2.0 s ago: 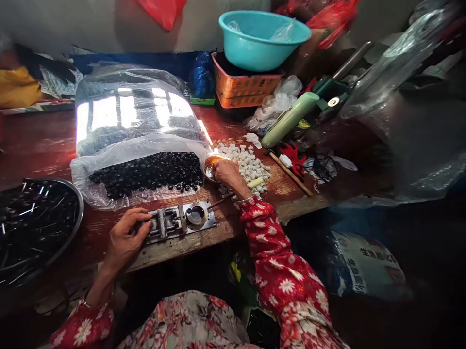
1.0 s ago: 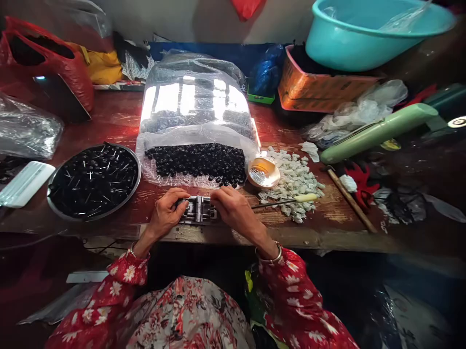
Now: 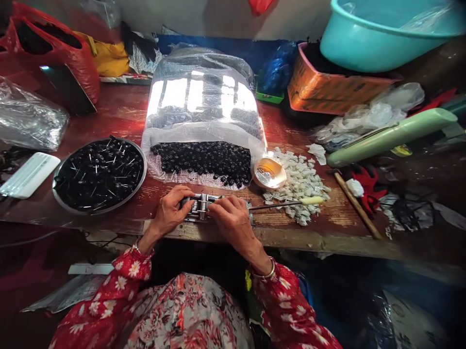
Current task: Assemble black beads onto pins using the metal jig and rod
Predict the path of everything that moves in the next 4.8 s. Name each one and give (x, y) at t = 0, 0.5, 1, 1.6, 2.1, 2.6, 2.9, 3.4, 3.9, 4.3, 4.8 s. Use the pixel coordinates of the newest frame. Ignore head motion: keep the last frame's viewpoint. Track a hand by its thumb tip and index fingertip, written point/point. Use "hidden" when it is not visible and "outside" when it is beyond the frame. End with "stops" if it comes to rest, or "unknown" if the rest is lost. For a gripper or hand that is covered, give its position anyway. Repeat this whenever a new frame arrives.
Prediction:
metal lever rod with pale yellow handle: (287, 204) (286, 215) (268, 261) (263, 265) (257, 268) (244, 272) (262, 266) (272, 258) (273, 255) (266, 263) (257, 270)
left hand: (192, 200)/(196, 196) (198, 208)/(197, 197) (200, 207)/(201, 201) (197, 213)/(196, 193) (200, 218)/(196, 193) (196, 210)/(196, 196) (195, 209)/(196, 204) (192, 212)/(195, 207) (191, 212)/(194, 209) (191, 212)/(192, 208) (191, 205)/(193, 196)
right hand: (210, 209)/(209, 210) (283, 219)/(282, 212) (269, 267)/(254, 262) (264, 268)/(252, 272) (253, 276)/(244, 274) (240, 278)/(231, 276) (261, 270)/(251, 271) (273, 263)/(261, 262) (275, 262)/(264, 259) (264, 271)/(254, 271) (254, 275)/(245, 275)

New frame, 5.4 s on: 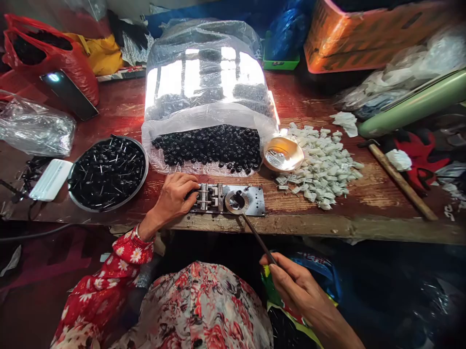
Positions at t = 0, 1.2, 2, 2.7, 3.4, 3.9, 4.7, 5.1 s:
metal lever rod with pale yellow handle: (270, 257) (291, 227) (307, 185) stops
left hand: (196, 192)/(199, 190) (200, 192)/(201, 190) (203, 203)/(206, 196) (200, 211)/(203, 209) (198, 190)/(199, 190) (197, 190)/(199, 190) (202, 189)/(197, 191) (201, 188)/(197, 190)
right hand: (268, 262)/(259, 263) (296, 233)/(296, 229) (273, 195)/(269, 186) (236, 212)/(226, 212) (218, 190)/(217, 191) stops

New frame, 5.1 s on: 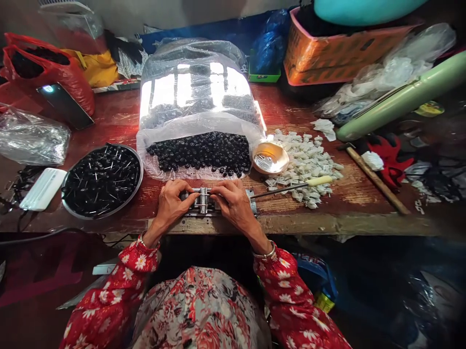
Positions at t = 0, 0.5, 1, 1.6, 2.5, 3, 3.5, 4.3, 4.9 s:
metal lever rod with pale yellow handle: (293, 187) (293, 187) (289, 192) (279, 247) (261, 258) (250, 264) (237, 266) (284, 219) (284, 213)
left hand: (196, 193)/(192, 194) (191, 196)/(193, 191) (190, 205)/(192, 192) (189, 205)/(192, 193) (191, 208)/(192, 189) (193, 208)/(193, 188) (191, 208)/(194, 188) (196, 208)/(198, 206) (103, 177)/(101, 175)
right hand: (212, 194)/(209, 194) (211, 193)/(208, 194) (289, 189)/(291, 187) (283, 254)/(282, 264) (263, 265)/(259, 280) (248, 269)/(246, 287) (234, 271)/(227, 278) (291, 224)/(292, 222) unknown

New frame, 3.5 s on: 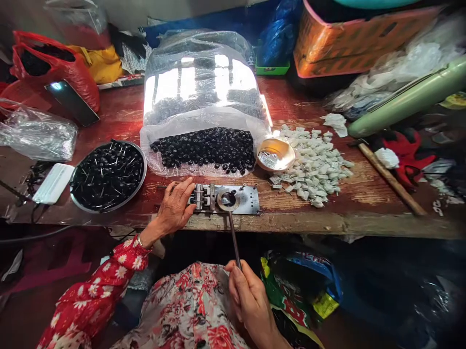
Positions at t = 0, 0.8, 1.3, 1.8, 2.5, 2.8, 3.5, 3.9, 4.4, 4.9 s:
metal lever rod with pale yellow handle: (238, 262) (289, 218) (289, 211) (289, 204) (295, 184) stops
left hand: (194, 204)/(197, 185) (199, 204)/(200, 202) (109, 172)/(107, 170) (94, 176)/(87, 172) (190, 165)/(193, 162) (187, 169)/(190, 168) (189, 195)/(195, 193) (190, 199)/(196, 197) (195, 204)/(195, 204) (194, 201)/(195, 201)
right hand: (234, 267)/(227, 273) (295, 223)/(296, 221) unknown

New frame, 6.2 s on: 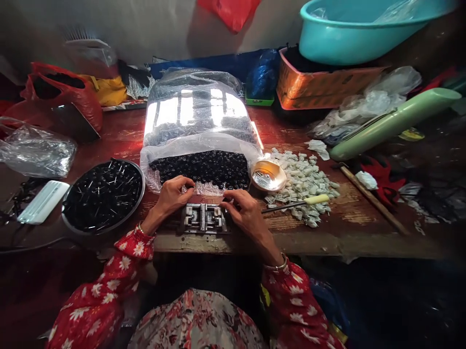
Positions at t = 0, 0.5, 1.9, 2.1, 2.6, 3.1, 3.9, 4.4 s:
left hand: (190, 189)/(194, 187) (192, 209)/(193, 209) (191, 213)/(194, 210) stops
right hand: (223, 201)/(222, 197) (215, 210)/(213, 209) (213, 210)/(212, 212) (213, 208)/(211, 211) (250, 185)/(245, 185) (264, 178)/(261, 180) (260, 179)/(258, 181) (207, 210)/(206, 213)

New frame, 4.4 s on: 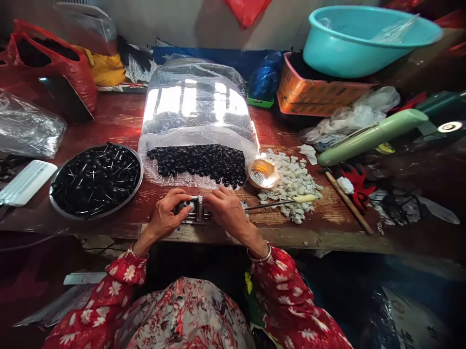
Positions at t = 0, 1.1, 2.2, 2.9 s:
metal lever rod with pale yellow handle: (281, 203) (281, 203) (268, 255) (257, 265)
left hand: (189, 207)/(192, 199) (190, 207)/(192, 199) (188, 211)/(190, 199) (194, 220)/(191, 194)
right hand: (205, 202)/(203, 205) (207, 209)/(202, 210) (272, 265)/(257, 254) (259, 270)/(245, 269)

